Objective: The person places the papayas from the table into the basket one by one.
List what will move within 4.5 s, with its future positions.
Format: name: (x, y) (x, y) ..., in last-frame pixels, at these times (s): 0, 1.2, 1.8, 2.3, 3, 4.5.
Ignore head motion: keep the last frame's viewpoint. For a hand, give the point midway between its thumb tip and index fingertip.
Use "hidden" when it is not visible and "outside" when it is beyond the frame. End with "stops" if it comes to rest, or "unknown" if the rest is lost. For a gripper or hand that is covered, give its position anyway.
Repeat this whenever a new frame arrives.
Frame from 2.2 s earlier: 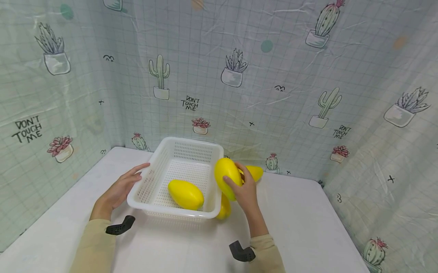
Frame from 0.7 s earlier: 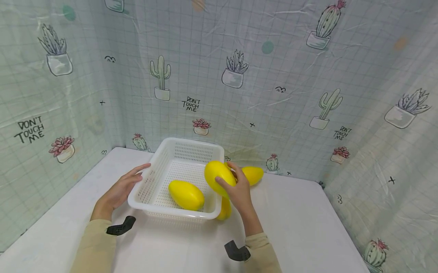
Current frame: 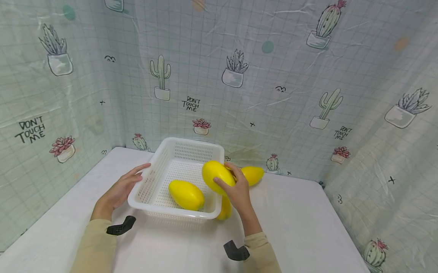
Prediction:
yellow papaya: (218, 177) (196, 166) stops
right hand: (218, 171) (221, 174) (223, 177) (224, 179) (226, 182) (226, 189)

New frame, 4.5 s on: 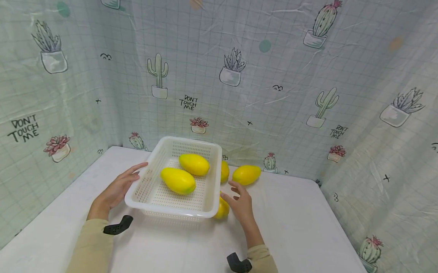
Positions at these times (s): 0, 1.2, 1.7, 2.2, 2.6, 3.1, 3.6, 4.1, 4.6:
right hand: (224, 187) (220, 193) (218, 194) (215, 196) (215, 196) (217, 196) (219, 195) (221, 194) (223, 192)

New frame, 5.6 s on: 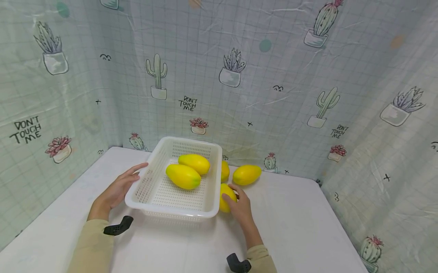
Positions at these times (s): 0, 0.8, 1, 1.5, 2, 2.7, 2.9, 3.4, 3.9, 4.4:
yellow papaya: (227, 198) (228, 196) (228, 195) (229, 194) (230, 193) (231, 191) (230, 190) (230, 189) (229, 188) (225, 186)
right hand: (225, 190) (227, 187) (228, 187) (228, 186) (230, 185) (230, 183) (230, 182) (229, 180) (228, 179) (225, 178)

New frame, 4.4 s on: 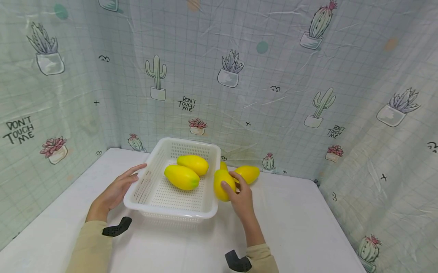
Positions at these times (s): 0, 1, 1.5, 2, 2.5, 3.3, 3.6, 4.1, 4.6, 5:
yellow papaya: (224, 185) (217, 185) (215, 185) (211, 186) (208, 187) (175, 197) stops
right hand: (224, 176) (216, 176) (214, 177) (209, 179) (205, 180) (206, 181) (211, 180) (215, 179) (218, 178) (220, 178)

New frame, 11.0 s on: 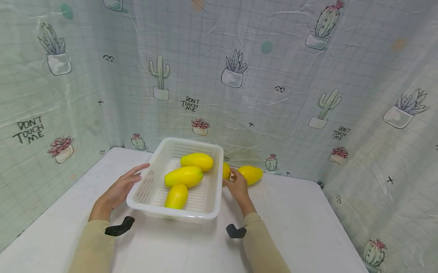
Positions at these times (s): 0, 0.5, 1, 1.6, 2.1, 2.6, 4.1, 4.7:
yellow papaya: (226, 171) (226, 171) (226, 170) (226, 170) (226, 170) (227, 170) (230, 167) (232, 164)
right hand: (224, 173) (223, 172) (222, 170) (222, 170) (222, 171) (223, 170) (229, 168) (233, 163)

